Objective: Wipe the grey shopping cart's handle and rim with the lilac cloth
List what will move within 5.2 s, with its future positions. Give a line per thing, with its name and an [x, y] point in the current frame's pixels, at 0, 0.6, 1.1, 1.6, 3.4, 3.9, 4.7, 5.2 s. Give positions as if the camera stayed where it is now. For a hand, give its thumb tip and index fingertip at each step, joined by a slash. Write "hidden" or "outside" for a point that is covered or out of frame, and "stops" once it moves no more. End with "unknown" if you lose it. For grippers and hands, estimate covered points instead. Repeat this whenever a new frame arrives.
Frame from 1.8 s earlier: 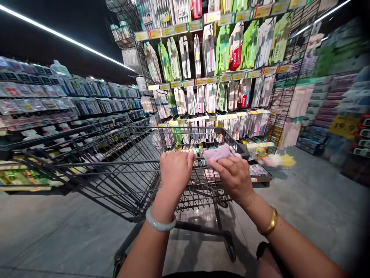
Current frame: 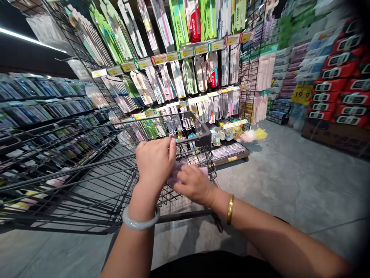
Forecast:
grey wire shopping cart: [121, 174] [127, 173] [125, 174] [122, 178] [120, 192] [118, 193] [110, 188] [116, 182]
lilac cloth: [186, 172] [197, 147] [205, 149] hidden [197, 143] [196, 145] [193, 144] [195, 139]
left hand: [176, 141]/[170, 152] [175, 140]/[171, 150] [175, 141]/[171, 151] [182, 142]/[179, 146] [209, 182]/[179, 188] [203, 183]/[180, 188] [193, 171]/[175, 186] [195, 170]/[175, 183]
right hand: [178, 179]/[175, 179] [196, 156]/[189, 154] [213, 145]/[208, 141] unknown

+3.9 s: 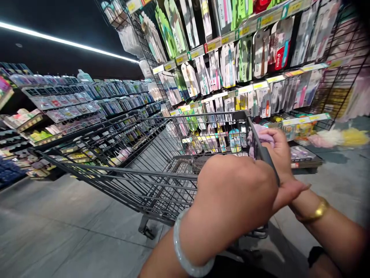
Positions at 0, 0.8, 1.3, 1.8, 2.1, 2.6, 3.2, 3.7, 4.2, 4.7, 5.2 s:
grey wire shopping cart: [168, 174] [186, 165] [198, 161] [203, 158] [212, 153] [208, 156] [182, 171] [168, 173] [173, 172] [191, 177] [197, 171]
lilac cloth: [260, 139] [268, 136] [270, 131] [260, 142] [261, 152] [264, 135] [275, 135] [268, 138] [269, 135] [288, 176] [289, 182]
left hand: [307, 189]/[257, 186] [280, 170]/[249, 182] [280, 169]/[248, 179] [275, 166]/[248, 176] [275, 165]/[249, 174] [275, 164]/[251, 174] [285, 164]/[257, 172] [282, 164]/[256, 173] [287, 163]/[253, 169] [290, 160]/[254, 167] [287, 158]/[253, 166]
right hand: [263, 144]/[260, 136] [272, 144]/[265, 135] [274, 141]/[267, 128] [257, 142]/[259, 133] [261, 147]/[260, 140] [264, 145]/[265, 133] [271, 146]/[274, 135] [268, 145]/[270, 133] [266, 141]/[270, 131] [280, 171]/[286, 160] [279, 179]/[284, 166]

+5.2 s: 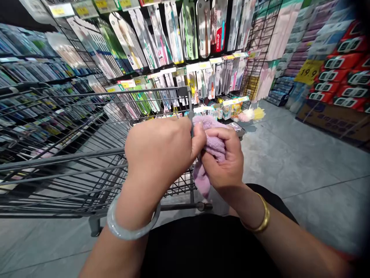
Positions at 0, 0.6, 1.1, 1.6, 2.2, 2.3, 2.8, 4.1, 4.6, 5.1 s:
grey wire shopping cart: [107, 154] [111, 158] [102, 154] [106, 155] [102, 156] [99, 158] [92, 163] [4, 200] [48, 180] [41, 180]
lilac cloth: [208, 148] [209, 143] [211, 144] [207, 143] [204, 155] [204, 153] [205, 149] [120, 155] [89, 131] [37, 159]
left hand: [198, 127]/[180, 140] [199, 124]/[182, 141] [197, 124]/[181, 139] [198, 123]/[180, 140] [196, 123]/[182, 140] [196, 124]/[182, 140] [198, 129]/[180, 143] [45, 210]/[42, 232] outside outside
right hand: [203, 148]/[204, 136] [206, 145]/[207, 132] [205, 149]/[207, 135] [205, 144]/[206, 133] [201, 142]/[202, 129] [200, 142]/[202, 128] [198, 141]/[203, 133] [118, 155]/[96, 142] [101, 137]/[77, 134] [61, 164]/[26, 164]

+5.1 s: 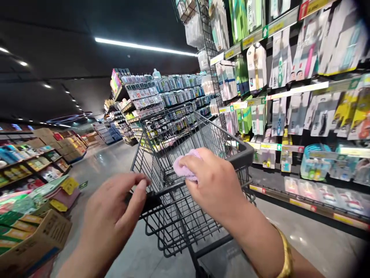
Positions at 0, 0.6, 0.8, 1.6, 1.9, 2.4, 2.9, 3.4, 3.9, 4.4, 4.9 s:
grey wire shopping cart: [182, 181] [169, 187] [164, 188] [164, 178] [160, 178] [159, 174] [153, 175] [151, 173] [150, 175] [140, 179] [138, 184]
lilac cloth: [185, 165] [187, 169] [206, 172] [194, 180] [188, 192] [195, 207] [195, 194] [196, 181] [184, 194] [170, 200] [160, 201]
left hand: [147, 183]/[151, 183] [180, 173]/[175, 186] [176, 173]/[170, 187] [186, 168]/[179, 178] [185, 167]/[178, 173] [191, 163]/[183, 169] [201, 162]/[190, 163] [186, 157]/[183, 163] [164, 164]/[161, 172] [137, 177]/[135, 189] [153, 171]/[150, 174]
right hand: [193, 175]/[181, 167] [198, 169]/[186, 162] [203, 170]/[193, 163] [190, 191]/[182, 190] [189, 198]/[182, 198] [185, 214]/[180, 215] unknown

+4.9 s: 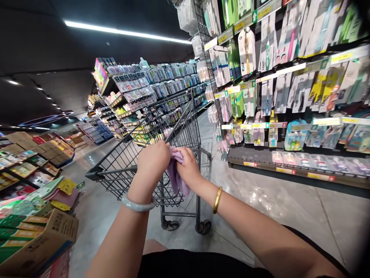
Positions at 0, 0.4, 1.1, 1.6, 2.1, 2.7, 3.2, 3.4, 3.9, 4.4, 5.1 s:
grey wire shopping cart: [156, 158] [153, 156] [139, 172] [133, 171] [135, 173] [141, 177] [146, 178] [148, 180] [163, 177] hidden hidden
lilac cloth: [176, 170] [173, 177] [151, 174] [142, 175] [150, 165] [148, 181] [149, 187] [148, 180] [160, 171] [168, 183] [199, 164]
left hand: [168, 146]/[163, 151] [153, 155]/[151, 160] [123, 177]/[125, 177] [122, 168]/[128, 167] [133, 163]/[130, 174] [123, 174]/[118, 186] [109, 188]/[105, 192] [99, 192]/[99, 198] [92, 191]/[98, 200] unknown
right hand: [178, 163]/[171, 153] [177, 174]/[168, 164] [158, 175]/[146, 170] [145, 182]/[133, 178] [154, 173]/[142, 171] [153, 185]/[143, 186] [151, 191]/[142, 193] [151, 194]/[142, 196] [161, 184]/[151, 187] [167, 192]/[162, 195] [197, 176]/[187, 178]

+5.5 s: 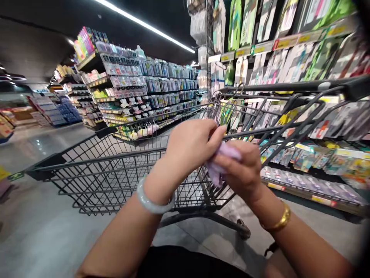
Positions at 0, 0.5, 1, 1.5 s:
grey wire shopping cart: [165, 158] [170, 157] [175, 159] [175, 154]
lilac cloth: [221, 161] [266, 139] [227, 152] [214, 160]
left hand: [224, 129]/[211, 142] [226, 129]/[207, 144] [214, 130]/[199, 143] [201, 128]/[189, 143]
right hand: [211, 166]/[207, 166] [244, 149]/[245, 144] [222, 155]/[223, 152] [207, 167]/[205, 165]

